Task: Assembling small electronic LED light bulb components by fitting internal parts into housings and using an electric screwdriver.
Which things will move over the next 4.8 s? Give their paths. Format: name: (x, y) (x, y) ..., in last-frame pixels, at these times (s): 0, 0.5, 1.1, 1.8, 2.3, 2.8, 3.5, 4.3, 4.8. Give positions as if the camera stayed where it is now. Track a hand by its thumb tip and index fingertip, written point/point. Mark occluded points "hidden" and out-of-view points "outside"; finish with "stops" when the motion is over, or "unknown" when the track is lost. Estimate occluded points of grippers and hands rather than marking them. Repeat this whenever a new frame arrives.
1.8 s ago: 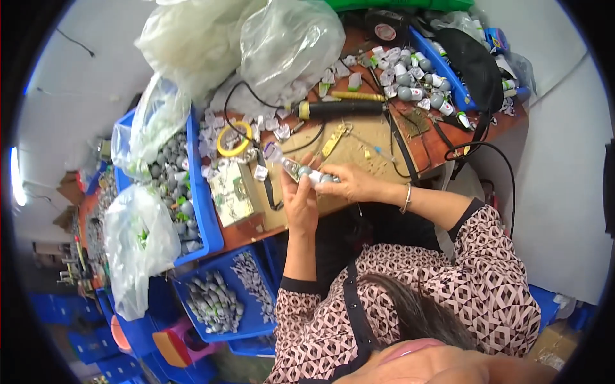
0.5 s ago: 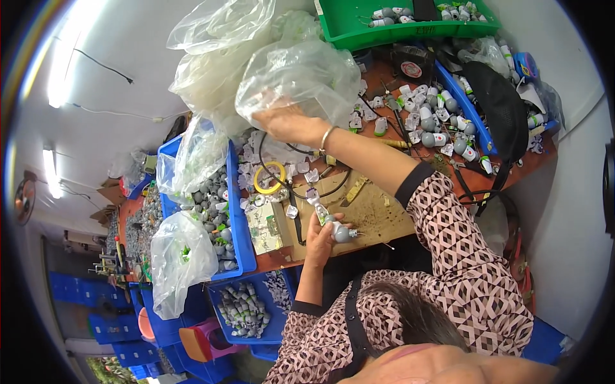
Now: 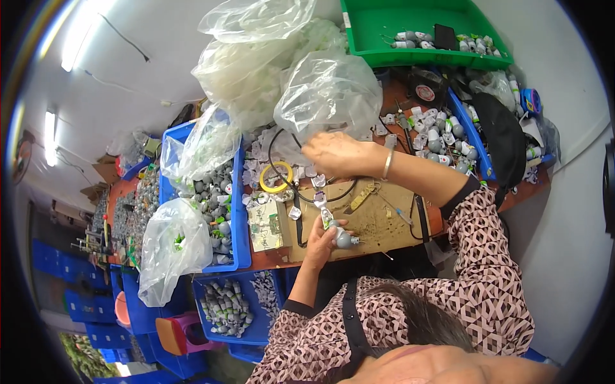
grey and white toy arm assembly with wire: (332, 227) (337, 226) (339, 225) (339, 227) (339, 228) (339, 224) (332, 223) (310, 239) (319, 240)
clear plastic bag: (329, 98) (331, 115) (316, 105) (310, 116) stops
left hand: (335, 228)/(332, 212) (338, 230)/(337, 211) (339, 230)/(338, 211) (337, 233)/(338, 214) (336, 231)/(338, 213) (339, 229)/(339, 210) (331, 229)/(329, 211) (313, 245)/(305, 222) (325, 246)/(315, 220)
right hand: (321, 157)/(314, 148) (324, 110)/(327, 107) (320, 37)/(321, 37) (320, 57)/(319, 53) (319, 48)/(322, 43) (324, 53)/(323, 47) (331, 81)/(327, 75) (340, 224)/(338, 213) (314, 232)/(318, 231)

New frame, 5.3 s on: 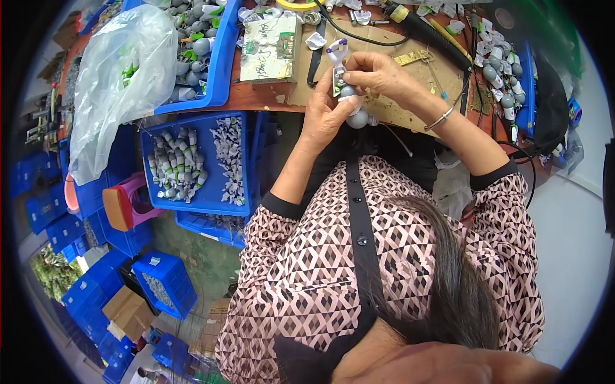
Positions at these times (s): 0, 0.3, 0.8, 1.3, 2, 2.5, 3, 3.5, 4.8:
grey and white toy arm assembly with wire: (345, 89) (345, 91) (332, 88) (343, 89) (345, 90) (348, 89) (340, 99) (343, 112) (340, 124)
white cover shell with green trim: hidden hidden (375, 81) (354, 81) (354, 79) (351, 79) (348, 94) (348, 110) (348, 111)
left hand: (357, 97)/(339, 62) (355, 98)/(344, 63) (342, 94)/(326, 63) (351, 95)/(331, 62) (360, 94)/(341, 64) (361, 97)/(341, 57) (353, 110)/(353, 83) (353, 115)/(345, 108) (332, 101)/(354, 124)
right hand: (343, 76)/(349, 77) (343, 78)/(348, 79) (380, 83)/(378, 71) (353, 79)/(349, 69) (351, 76)/(351, 68) (346, 69)/(342, 68) (369, 95)/(374, 80) (366, 111)/(371, 97) (334, 63)/(343, 88)

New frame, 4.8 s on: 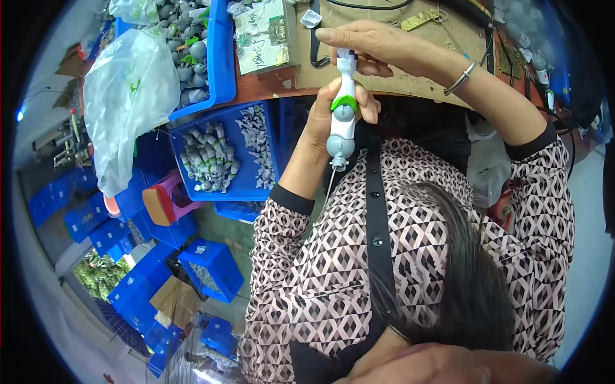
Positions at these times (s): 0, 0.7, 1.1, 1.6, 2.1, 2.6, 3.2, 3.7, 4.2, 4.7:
grey and white toy arm assembly with wire: (344, 106) (346, 96) (350, 92) (371, 88) (341, 95) (345, 91) (342, 107) (327, 105) (352, 83) (358, 59)
white cover shell with green trim: (351, 90) (351, 91) (355, 87) (372, 81) (346, 91) (348, 88) (346, 95) (332, 91) (351, 72) (360, 47)
left hand: (332, 81)/(362, 102) (356, 91)/(347, 85) (364, 94)/(357, 80) (391, 93)/(364, 65) (357, 103)/(352, 79) (353, 95)/(340, 91) (344, 87)/(359, 96) (308, 80)/(344, 95) (368, 91)/(350, 51) (371, 76)/(340, 40)
right hand: (320, 41)/(343, 65) (365, 78)/(369, 78) (376, 78)/(367, 71) (374, 63)/(350, 63) (368, 77)/(356, 61) (363, 82)/(360, 73) (367, 36)/(344, 49) (363, 24)/(349, 42) (365, 55)/(358, 28) (358, 61)/(362, 35)

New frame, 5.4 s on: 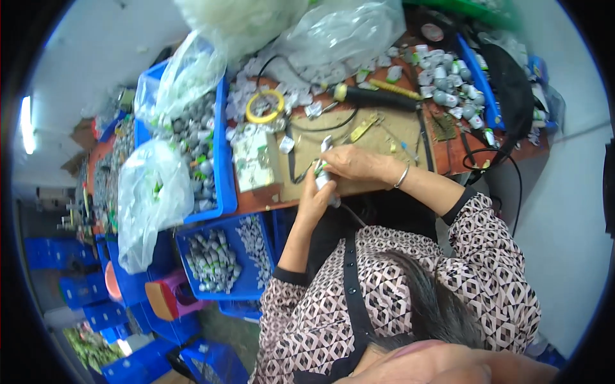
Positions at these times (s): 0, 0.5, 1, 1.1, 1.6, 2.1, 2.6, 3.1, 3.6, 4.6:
grey and white toy arm assembly with wire: (323, 175) (310, 168) (311, 173) (309, 173) (279, 152) (289, 154) (283, 158) (286, 157) (278, 159) (303, 174)
white cover shell with green trim: (324, 164) (311, 88) hidden hidden hidden hidden hidden hidden hidden hidden
left hand: (330, 184)/(319, 166) (313, 180)/(314, 169) (314, 183)/(318, 167) (314, 180)/(319, 165) (282, 160)/(289, 151) (290, 160)/(284, 138) (288, 159)/(284, 142) (280, 160)/(269, 141) (284, 166)/(271, 151) (313, 179)/(293, 150)
right hand: (323, 170)/(325, 162) (312, 99)/(311, 79) outside outside (287, 71)/(296, 64) (311, 173)/(310, 162) (309, 170)/(307, 164) (300, 157)/(297, 155) (297, 175)/(289, 156) (302, 164)/(307, 165)

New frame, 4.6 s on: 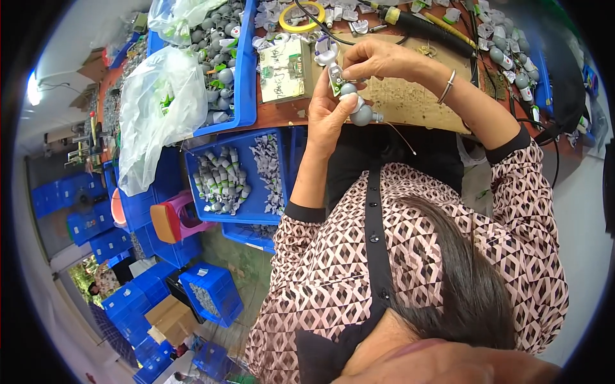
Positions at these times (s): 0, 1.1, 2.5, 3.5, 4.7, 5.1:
grey and white toy arm assembly with wire: (345, 88) (349, 93) (342, 94) (340, 101) (327, 100) (328, 101)
left hand: (356, 96)/(337, 61) (358, 100)/(340, 67) (354, 110)/(334, 82) (341, 103)/(328, 77) (330, 96)/(318, 74) (332, 96)/(315, 74)

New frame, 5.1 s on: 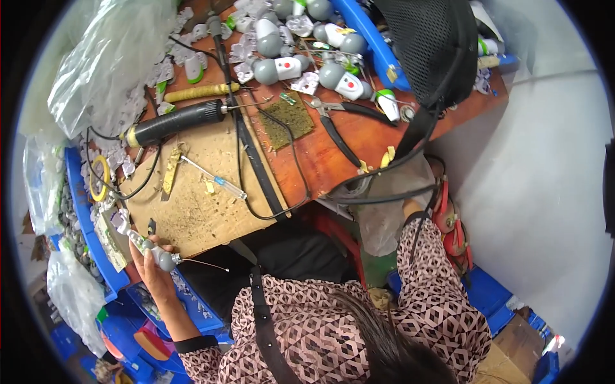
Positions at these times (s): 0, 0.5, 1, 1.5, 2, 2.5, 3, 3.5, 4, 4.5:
grey and white toy arm assembly with wire: (151, 250) (152, 245) (154, 243) (153, 243) (153, 247) (155, 246) (164, 240) (164, 241) (165, 240) (163, 248)
white cover shell with green trim: hidden hidden hidden (446, 89) (183, 208) (170, 205) (160, 239) (160, 235) (162, 231) (158, 242)
left hand: (147, 249)/(133, 227) (153, 251)/(139, 228) (154, 251)/(142, 223) (156, 254)/(143, 222) (153, 259)/(140, 222) (157, 257)/(141, 223) (173, 249)/(153, 224) (173, 248)/(151, 225) (175, 245)/(148, 225) (177, 253)/(137, 229)
right hand: (398, 197)/(396, 197) (401, 200)/(399, 198) (424, 213)/(420, 210) (450, 117)/(429, 73) (181, 199)/(169, 188) (175, 214)/(174, 194) (155, 242)/(158, 229) (154, 238)/(159, 226) (156, 234)/(161, 220) (152, 244)/(150, 229)

